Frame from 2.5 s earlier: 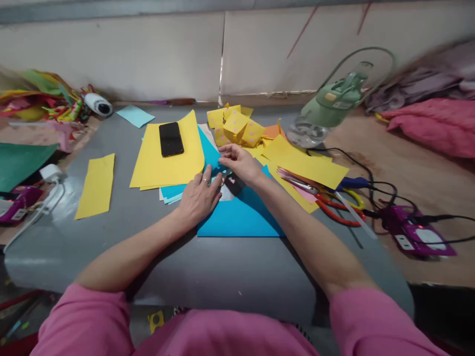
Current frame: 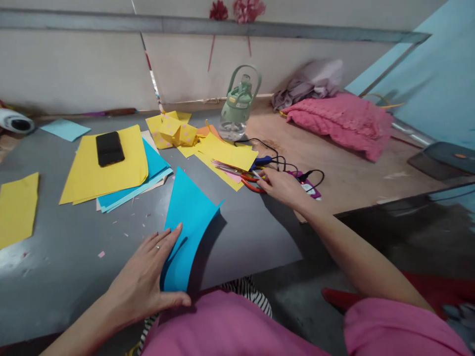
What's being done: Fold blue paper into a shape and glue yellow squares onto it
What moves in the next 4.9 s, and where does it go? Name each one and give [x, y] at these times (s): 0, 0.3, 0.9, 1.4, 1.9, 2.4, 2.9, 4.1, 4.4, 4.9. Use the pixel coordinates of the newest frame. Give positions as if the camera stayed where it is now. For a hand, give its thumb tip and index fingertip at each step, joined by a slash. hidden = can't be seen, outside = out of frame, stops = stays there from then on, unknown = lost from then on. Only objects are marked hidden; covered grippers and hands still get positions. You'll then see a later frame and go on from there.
blue paper folded into a triangle: [187, 223] [180, 206] [178, 205] [180, 207] [180, 208] [186, 205] [186, 193] stops
slim metal craft knife: [233, 169] [230, 168] [223, 157] [212, 206] [213, 216] [205, 218] [204, 202] [209, 211] stops
left hand: [187, 288]/[180, 226] [167, 241]/[159, 206] [149, 231]/[138, 202] [136, 222]/[125, 196] [136, 222]/[116, 195] [179, 213]/[192, 207] [183, 203]/[190, 195] stops
right hand: [260, 179]/[259, 178] [243, 176]/[241, 178] [218, 159]/[224, 164] [211, 209]/[216, 213] [214, 215]/[218, 221] [206, 217]/[205, 217] [205, 202]/[205, 202] [209, 207]/[208, 208] [208, 208]/[208, 210] [209, 209]/[209, 213]

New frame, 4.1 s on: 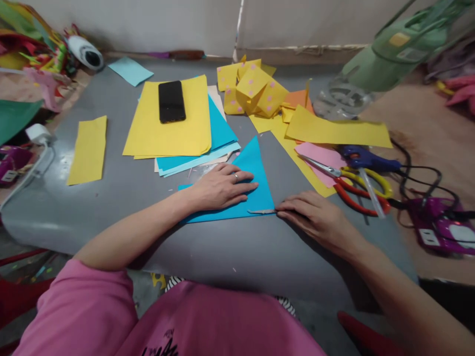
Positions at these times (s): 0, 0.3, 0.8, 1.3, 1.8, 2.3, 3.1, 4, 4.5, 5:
slim metal craft knife: [269, 212] [269, 212] [267, 215] [262, 217] [249, 213] [262, 203] [255, 211] [237, 216] [234, 220] [224, 220]
left hand: [247, 198]/[257, 186] [246, 198]/[255, 187] [245, 197]/[253, 187] [245, 196]/[254, 186] [247, 194]/[257, 183] [229, 197]/[243, 184] [229, 199]/[243, 186] [229, 199]/[244, 187] [230, 199]/[244, 187] [208, 207]/[224, 194]
right hand: [280, 212]/[275, 211] [279, 213]/[273, 213] [281, 216]/[275, 218] [272, 219]/[267, 221] [262, 214]/[258, 215] [271, 204]/[266, 204] [265, 211]/[262, 213] [249, 217]/[249, 219] [244, 221]/[243, 222] [235, 221]/[236, 222]

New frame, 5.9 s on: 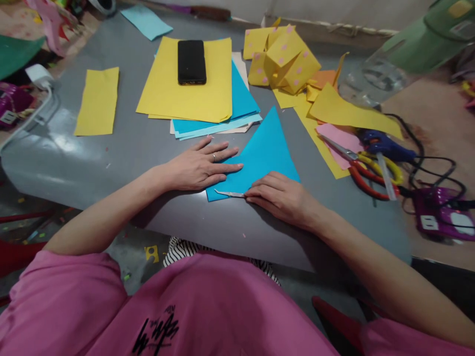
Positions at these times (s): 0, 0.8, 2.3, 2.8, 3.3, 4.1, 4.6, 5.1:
blue paper folded into a triangle: [260, 158] [261, 158] [270, 140] [285, 158] [256, 157] [296, 193] [323, 173] [265, 161]
blue rectangular paper strip: hidden hidden [266, 174] [347, 200] [376, 145] stops
slim metal craft knife: [237, 195] [228, 198] [337, 131] hidden hidden hidden hidden hidden
left hand: [226, 178]/[242, 167] [225, 178]/[242, 167] [236, 168]/[254, 139] [288, 191]/[308, 152] [246, 188]/[245, 181] [263, 183]/[280, 178] [282, 204]/[314, 198] [260, 182]/[255, 183]
right hand: [248, 196]/[247, 198] [240, 201]/[238, 202] [341, 135]/[336, 140] [328, 167]/[315, 166] [295, 169]/[289, 148] [324, 200]/[327, 183] [346, 189]/[330, 178] [310, 190]/[298, 192]

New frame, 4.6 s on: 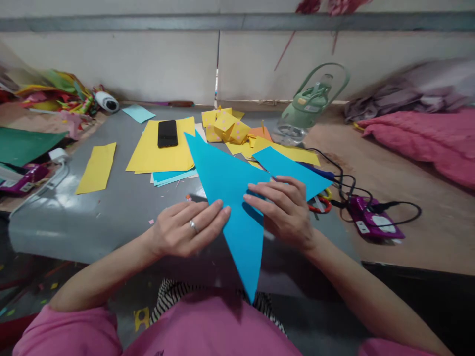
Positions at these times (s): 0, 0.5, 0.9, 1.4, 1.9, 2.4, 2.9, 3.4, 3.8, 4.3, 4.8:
blue paper folded into a triangle: [236, 198] [220, 193] [227, 194] [225, 198] [225, 189] [225, 190] [222, 190] [224, 185] [227, 188] stops
left hand: [214, 222]/[230, 214] [218, 210]/[217, 212] [210, 204]/[209, 209] [215, 217]/[213, 220] [221, 206]/[216, 208] [209, 206]/[206, 207] [166, 196]/[163, 201] [228, 203]/[225, 204] [217, 206]/[214, 206] [181, 204]/[179, 207] [216, 207]/[214, 209]
right hand: [258, 206]/[241, 200] [256, 211]/[250, 215] [265, 209]/[257, 209] [236, 216]/[237, 219] [230, 207]/[233, 210] [230, 207]/[236, 211] [230, 206]/[235, 210] [231, 204]/[235, 209] [239, 206]/[244, 209] [247, 209]/[251, 211] [242, 210]/[245, 209]

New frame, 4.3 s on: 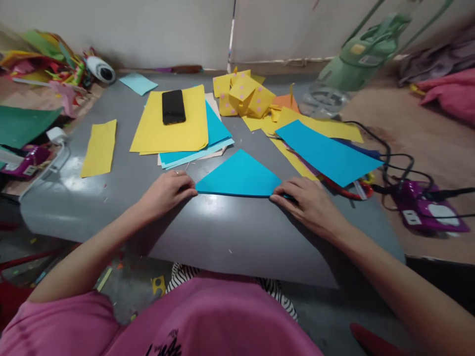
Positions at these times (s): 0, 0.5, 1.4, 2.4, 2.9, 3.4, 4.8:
left hand: [193, 189]/[191, 192] [232, 193]/[229, 195] [209, 187]/[202, 191] [183, 184]/[178, 186] [184, 183]/[180, 185] [240, 189]/[234, 188] [234, 239]/[226, 188]
right hand: [271, 195]/[273, 197] [263, 196]/[266, 195] [255, 190]/[264, 196] [292, 191]/[290, 191] [274, 193]/[267, 186] [251, 188]/[253, 193] [257, 197]/[246, 192]

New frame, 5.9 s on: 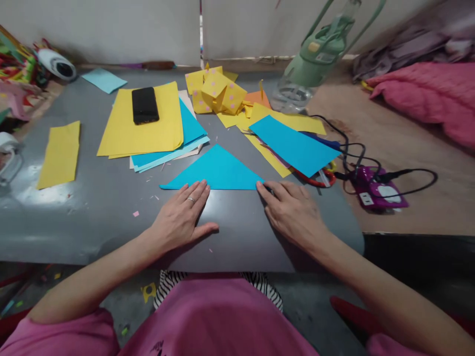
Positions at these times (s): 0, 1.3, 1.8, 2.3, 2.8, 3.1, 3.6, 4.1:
left hand: [220, 228]/[210, 188] [203, 181]/[199, 188] [204, 179]/[199, 181] [193, 179]/[184, 182] [152, 163]/[155, 160] [235, 217]/[227, 180] [233, 214]/[226, 180] [232, 214]/[225, 180]
right hand: [267, 200]/[258, 184] [224, 181]/[231, 186] [226, 178]/[234, 183] [233, 180]/[246, 184] [232, 178]/[244, 182] [233, 178]/[243, 181] [243, 176]/[256, 184] [265, 173]/[272, 177]

